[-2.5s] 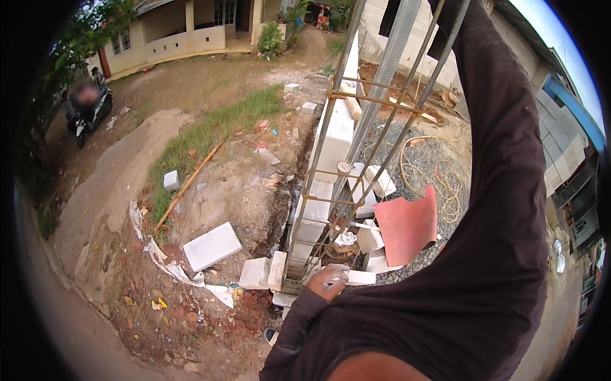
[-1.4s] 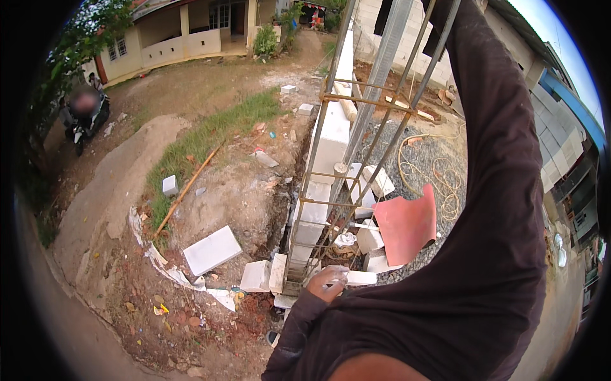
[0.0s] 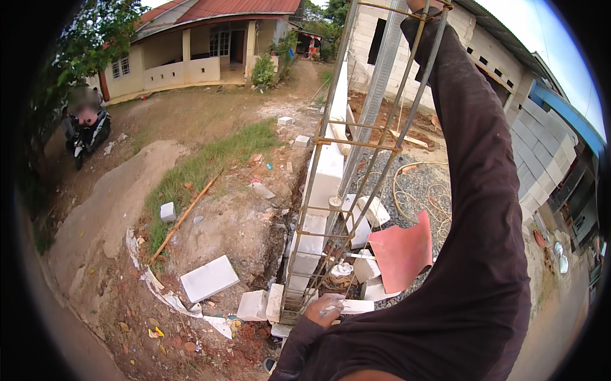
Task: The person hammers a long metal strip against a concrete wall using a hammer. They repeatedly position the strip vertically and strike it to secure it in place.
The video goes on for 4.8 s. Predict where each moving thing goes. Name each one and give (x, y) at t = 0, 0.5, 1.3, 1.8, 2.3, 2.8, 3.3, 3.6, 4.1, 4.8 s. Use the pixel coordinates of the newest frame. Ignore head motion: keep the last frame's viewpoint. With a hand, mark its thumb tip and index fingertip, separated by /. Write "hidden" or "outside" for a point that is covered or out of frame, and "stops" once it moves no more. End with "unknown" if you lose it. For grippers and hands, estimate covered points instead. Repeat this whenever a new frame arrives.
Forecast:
wooden-handled hammer: (339, 136) (339, 136) (339, 136) (339, 136) (339, 136) (343, 157) (362, 251) (337, 268) (333, 263) (359, 263)
white plumb line string: (350, 286) (356, 292) (383, 291) (380, 315) (366, 307) (328, 273) hidden hidden hidden (337, 268)
left hand: (340, 310)/(341, 306) (339, 317)/(341, 312) (264, 315)/(265, 312) (339, 283)/(341, 285) (338, 291)/(333, 295) (349, 253)/(339, 259) (331, 225)/(304, 224) stops

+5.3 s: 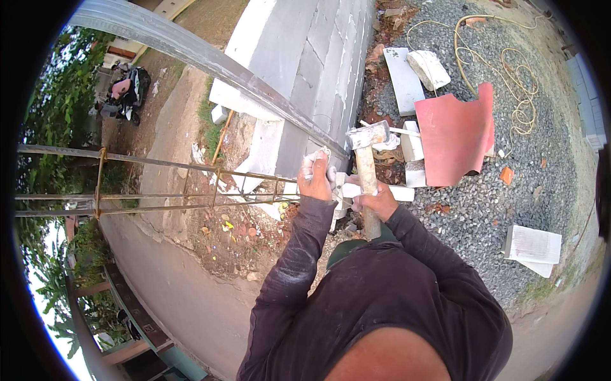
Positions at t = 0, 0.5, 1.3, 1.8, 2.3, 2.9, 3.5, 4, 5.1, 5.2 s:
wooden-handled hammer: (367, 167) (443, 249) hidden hidden hidden hidden hidden hidden hidden hidden
white plumb line string: (332, 190) (377, 270) (545, 275) hidden hidden hidden hidden hidden hidden hidden
left hand: (316, 153)/(322, 154) (232, 246)/(244, 252) (403, 272)/(401, 269) (516, 277)/(518, 267) (581, 189)/(576, 186) unknown
right hand: (359, 197)/(354, 181) (437, 267)/(440, 248) unknown

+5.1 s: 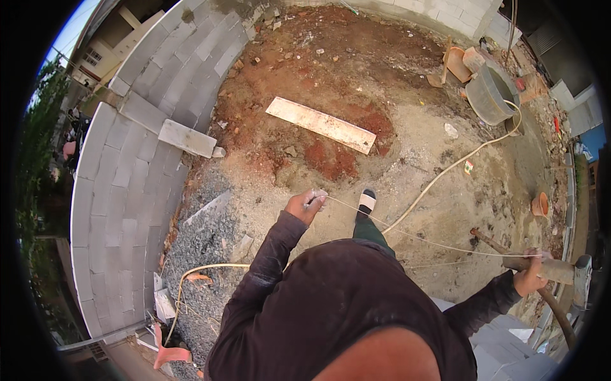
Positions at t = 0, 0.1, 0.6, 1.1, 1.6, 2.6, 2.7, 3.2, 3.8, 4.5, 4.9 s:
wooden-handled hammer: (552, 271) (557, 205) (469, 50) (390, 2) outside outside outside outside outside outside outside
white plumb line string: (420, 238) (427, 174) (370, 76) (326, 23) (282, 10) outside outside outside outside outside outside
left hand: (324, 201)/(324, 199) (318, 168)/(319, 168) (292, 102)/(291, 105) (278, 48)/(278, 50) (244, 37)/(245, 38) (246, 9)/(246, 11) (249, 5)/(249, 7) outside outside outside outside
right hand: (540, 250)/(539, 252) (536, 187)/(536, 190) (453, 54)/(453, 55) (384, 8)/(386, 10) outside outside outside outside outside/(340, 0) outside outside

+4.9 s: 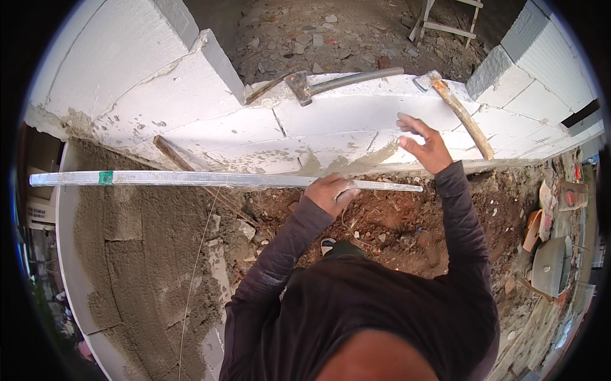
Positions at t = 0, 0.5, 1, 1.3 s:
white plumb line string: (344, 214) (381, 243) (334, 247) hidden
long metal strip with green label: (239, 180) (239, 180) (179, 168) (170, 163)
left hand: (353, 191)/(352, 186) (317, 169)/(312, 161) (254, 219)/(255, 214) (235, 234)/(232, 228)
right hand: (401, 146)/(405, 116) (443, 55)/(448, 49) (265, 179)/(263, 152) (260, 186)/(263, 166)

